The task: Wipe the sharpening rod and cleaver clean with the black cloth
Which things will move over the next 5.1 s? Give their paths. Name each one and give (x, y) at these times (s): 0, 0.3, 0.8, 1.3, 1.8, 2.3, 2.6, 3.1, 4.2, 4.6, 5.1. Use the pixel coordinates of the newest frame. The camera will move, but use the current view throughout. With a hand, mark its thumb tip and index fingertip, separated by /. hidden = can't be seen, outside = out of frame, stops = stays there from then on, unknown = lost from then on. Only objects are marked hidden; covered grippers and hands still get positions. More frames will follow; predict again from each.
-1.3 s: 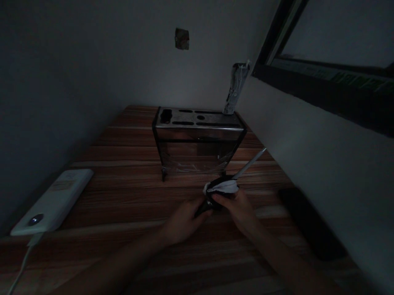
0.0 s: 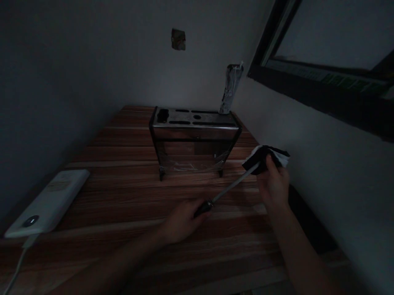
sharpening rod with black handle: (229, 188) (227, 187) (230, 174) (231, 174) (217, 188) (229, 187) (230, 188) (220, 184) (234, 171) (226, 182) (231, 188)
black and white cloth: (265, 159) (256, 160) (217, 185) (218, 185) (226, 176) (259, 160) (265, 159) (231, 172) (221, 181) (237, 169) (266, 159)
left hand: (208, 213)/(208, 215) (208, 212)/(207, 213) (207, 209)/(209, 205) (207, 209)/(209, 205) (208, 207)/(207, 210) (208, 211)/(207, 213) (209, 213)/(209, 213) (207, 209)/(206, 211) (207, 208)/(209, 207) (208, 208)/(206, 212) (208, 213)/(208, 213)
right hand: (267, 155)/(268, 153) (256, 158)/(256, 156) (208, 194)/(209, 185) (209, 193)/(210, 185) (221, 179)/(222, 173) (259, 157)/(260, 156) (269, 156)/(269, 153) (226, 174)/(227, 171) (213, 189)/(213, 182) (234, 169)/(236, 165) (269, 156)/(269, 154)

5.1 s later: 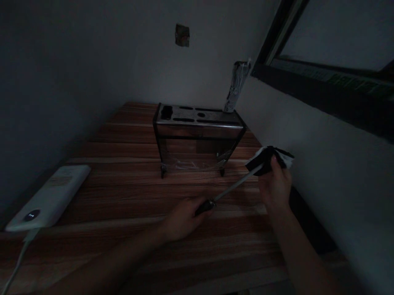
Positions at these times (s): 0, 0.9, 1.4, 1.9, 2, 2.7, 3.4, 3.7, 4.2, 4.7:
sharpening rod with black handle: (232, 188) (232, 173) (232, 173) (237, 168) (218, 188) (232, 187) (228, 181) (231, 172) (232, 172) (234, 169)
black and white cloth: (268, 159) (218, 184) (219, 184) (225, 179) (227, 176) (267, 159) (240, 167) (218, 183) (218, 183) (222, 180)
left hand: (209, 212)/(209, 212) (209, 208)/(210, 205) (208, 209)/(210, 204) (209, 207)/(210, 207) (209, 207)/(209, 208) (210, 212)/(209, 212) (209, 208)/(206, 212) (209, 208)/(211, 203) stops
right hand: (272, 156)/(272, 154) (210, 192)/(211, 184) (209, 194)/(210, 184) (218, 184)/(219, 177) (221, 181)/(222, 174) (270, 156)/(270, 155) (238, 166)/(239, 164) (211, 192)/(211, 184) (210, 192)/(209, 184) (216, 185)/(215, 179)

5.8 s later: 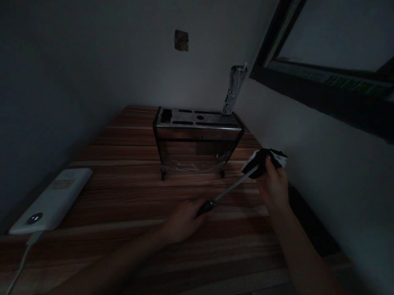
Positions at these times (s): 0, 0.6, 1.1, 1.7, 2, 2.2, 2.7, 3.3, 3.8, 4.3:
sharpening rod with black handle: (231, 188) (235, 188) (238, 197) (148, 78) outside outside (174, 29) (201, 52) (203, 106) (200, 115)
black and white cloth: (263, 161) (271, 159) (265, 160) (251, 165) (235, 170) (233, 170) stops
left hand: (210, 212)/(210, 213) (210, 213)/(209, 214) (206, 220)/(212, 208) (36, 74)/(33, 76) unknown
right hand: (266, 157)/(264, 156) (278, 156)/(273, 155) (277, 157)/(269, 153) (256, 167)/(251, 160) (236, 174)/(235, 166) (233, 173)/(232, 165) (237, 171)/(233, 165) stops

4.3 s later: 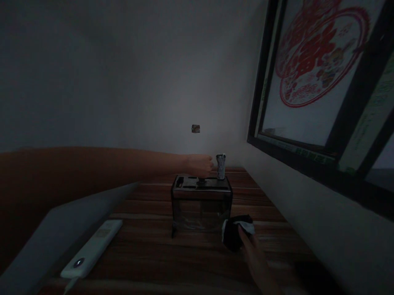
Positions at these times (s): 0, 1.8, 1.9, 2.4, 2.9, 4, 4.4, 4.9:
black and white cloth: (236, 231) (229, 243) (223, 249) (209, 258) (208, 253) (212, 260) (213, 262) (214, 264)
steel cleaver with wrapped handle: (221, 169) (221, 169) (221, 169) (221, 169) (221, 169) (221, 174) (213, 172) (211, 153)
left hand: (203, 172)/(200, 175) (200, 246)/(205, 241) (201, 253)/(206, 238) (205, 258)/(208, 245) (202, 249)/(205, 236) (206, 255)/(208, 237) (208, 257)/(211, 245) (209, 260)/(212, 246)
right hand: (238, 231)/(237, 225) (231, 253)/(227, 246) (227, 257)/(224, 251) (214, 268)/(212, 239) (233, 194)/(226, 187) (219, 174)/(218, 175) (218, 157)/(219, 160) (219, 123)/(221, 129)

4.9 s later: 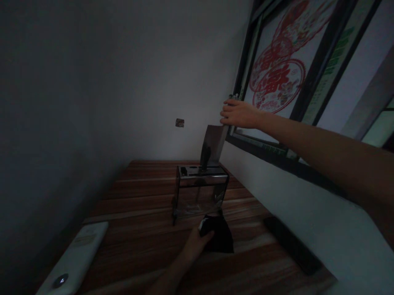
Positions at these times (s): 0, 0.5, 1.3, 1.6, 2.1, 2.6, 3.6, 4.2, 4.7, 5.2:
black and white cloth: (217, 234) (217, 236) (203, 236) (190, 230) (181, 222) (167, 168) (197, 179) (196, 180) (216, 206) (215, 214)
steel cleaver with wrapped handle: (214, 144) (231, 112) (199, 195) (204, 195) (202, 196) (199, 200) (203, 210) (204, 212) (195, 191) (197, 197)
left hand: (215, 232)/(212, 223) (215, 234)/(213, 227) (201, 230)/(199, 222) (192, 227)/(192, 223) (183, 223)/(181, 220) (169, 177)/(166, 164) (201, 194)/(206, 174) (198, 195)/(204, 176) (217, 232)/(224, 208) (214, 239)/(224, 215)
right hand: (226, 119)/(225, 124) (260, 108)/(262, 108) (220, 222)/(213, 223) (209, 226)/(209, 223) (208, 227)/(208, 227) (207, 228)/(206, 229) (206, 227)/(204, 228) (206, 227)/(205, 232) (208, 230)/(209, 233) unknown

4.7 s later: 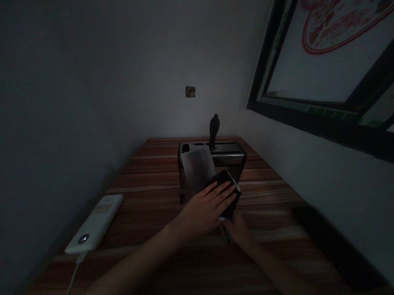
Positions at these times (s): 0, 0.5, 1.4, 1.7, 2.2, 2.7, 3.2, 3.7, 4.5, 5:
black and white cloth: (225, 191) (224, 200) (199, 156) (200, 160) (224, 197) (228, 204) (197, 159) (199, 162) (227, 201) (221, 190)
steel cleaver with wrapped handle: (201, 172) (204, 178) (210, 191) (211, 195) (206, 184) (202, 176) (210, 191) (211, 194) (204, 179) (201, 170)
left hand: (224, 220)/(236, 195) (220, 227)/(234, 203) (203, 177)/(210, 153) (206, 183)/(216, 161) (226, 225)/(237, 201) (229, 230)/(241, 206) (201, 182)/(212, 160) (204, 186)/(212, 163) (224, 229)/(240, 205) (218, 217)/(233, 194)

